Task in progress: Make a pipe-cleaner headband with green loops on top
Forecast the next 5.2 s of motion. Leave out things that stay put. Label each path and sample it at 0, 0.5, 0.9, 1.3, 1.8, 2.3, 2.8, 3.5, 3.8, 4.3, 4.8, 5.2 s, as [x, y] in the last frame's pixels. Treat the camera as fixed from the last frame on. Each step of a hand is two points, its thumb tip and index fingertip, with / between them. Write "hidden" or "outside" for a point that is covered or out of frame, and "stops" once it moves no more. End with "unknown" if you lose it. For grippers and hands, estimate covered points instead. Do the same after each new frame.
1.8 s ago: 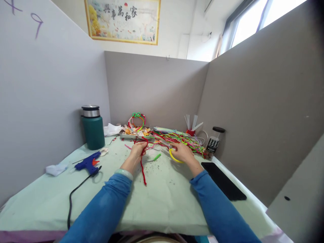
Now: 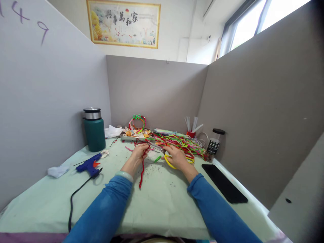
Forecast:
red pipe cleaner: [143, 162] [143, 162] [143, 161] [142, 161] [142, 161] [144, 160] [144, 158] [144, 158] [144, 158] [148, 161] [149, 165] [149, 165]
scissors with yellow and red handles: [167, 153] [166, 153] [166, 153] [166, 153] [165, 153] [167, 152] [165, 153] [165, 154] [169, 150] [182, 155] stops
left hand: [151, 146]/[148, 146] [152, 145]/[149, 146] [151, 145]/[148, 145] [151, 145]/[149, 145] [151, 144]/[149, 145] [150, 143]/[149, 144] [148, 145]/[147, 142] [148, 145]/[146, 141] [149, 145]/[147, 142] [158, 149]/[156, 147] [165, 154]/[163, 155] [164, 154]/[161, 156]
right hand: [163, 157]/[163, 148] [163, 157]/[163, 148] [162, 156]/[163, 148] [161, 156]/[163, 149] [162, 156]/[162, 149] [163, 154]/[164, 149] [162, 158]/[163, 149] [163, 157]/[163, 150] [166, 152]/[168, 147] [161, 149]/[160, 152] [164, 146]/[166, 147] [164, 147]/[164, 150]

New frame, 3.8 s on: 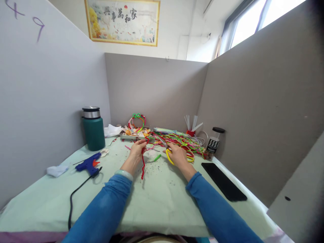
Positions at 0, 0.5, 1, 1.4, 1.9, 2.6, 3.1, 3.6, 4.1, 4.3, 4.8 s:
red pipe cleaner: [143, 157] [148, 159] [148, 164] [149, 164] [142, 172] [139, 182] [139, 182] [139, 181] stops
scissors with yellow and red handles: [169, 149] [183, 154] stops
left hand: [149, 143]/[146, 140] [158, 148]/[156, 146] [165, 152]/[162, 154] [164, 153]/[161, 155] [163, 154]/[160, 155] [161, 155]/[160, 152] [161, 150]/[158, 154] [159, 153]/[157, 156] stops
right hand: [165, 151]/[167, 146] [161, 148]/[160, 150] [164, 145]/[165, 146] [163, 146]/[163, 149] [161, 147]/[161, 149] [161, 149]/[160, 149] [162, 148]/[160, 150] [161, 152]/[159, 153] stops

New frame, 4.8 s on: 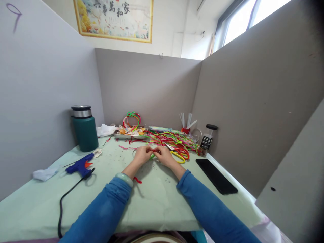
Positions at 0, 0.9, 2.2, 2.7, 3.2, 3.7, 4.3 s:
red pipe cleaner: [136, 179] [136, 170] [137, 170] [140, 163] [141, 165] stops
right hand: [155, 152]/[154, 152] [156, 150]/[155, 151] [166, 146]/[165, 147] [176, 152]/[177, 150] [156, 151]/[152, 150] [156, 150]/[155, 152] [157, 151]/[157, 155]

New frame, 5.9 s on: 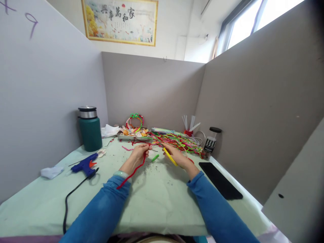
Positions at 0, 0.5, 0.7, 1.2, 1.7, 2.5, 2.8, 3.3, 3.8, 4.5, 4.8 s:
red pipe cleaner: [140, 165] [136, 163] [136, 164] [136, 164] [131, 160] [134, 163] [131, 159] [137, 164] [143, 170] [145, 175] [147, 171]
scissors with yellow and red handles: hidden [162, 153] [162, 153] [161, 153] [160, 154] [169, 152] [171, 153] [180, 160] stops
left hand: [151, 146]/[150, 147] [149, 146]/[147, 146] [149, 146]/[147, 147] [149, 146]/[148, 147] [148, 145]/[146, 148] [150, 145]/[148, 144] [153, 145]/[151, 148] [158, 151]/[156, 153] [158, 155]/[156, 153] [154, 159]/[157, 155] [157, 156]/[157, 153]

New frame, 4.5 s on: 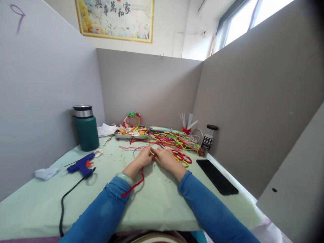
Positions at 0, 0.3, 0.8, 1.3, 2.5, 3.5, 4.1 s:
red pipe cleaner: [143, 173] [144, 170] [143, 173] [142, 175] [144, 166] [147, 169] [144, 165]
left hand: [152, 157]/[154, 154] [155, 154]/[155, 151] [152, 155]/[155, 152] [152, 156]/[155, 154] [156, 152]/[154, 153] [156, 153]/[155, 152] [157, 150]/[153, 155]

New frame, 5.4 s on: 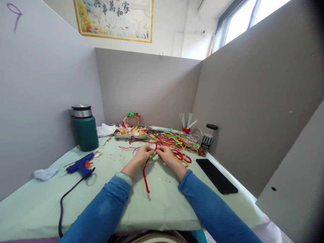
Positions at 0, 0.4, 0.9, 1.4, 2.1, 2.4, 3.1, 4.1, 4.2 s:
red pipe cleaner: [145, 165] [145, 166] [149, 166] [152, 167] [160, 168] [162, 167] [161, 167] [167, 165] [168, 165]

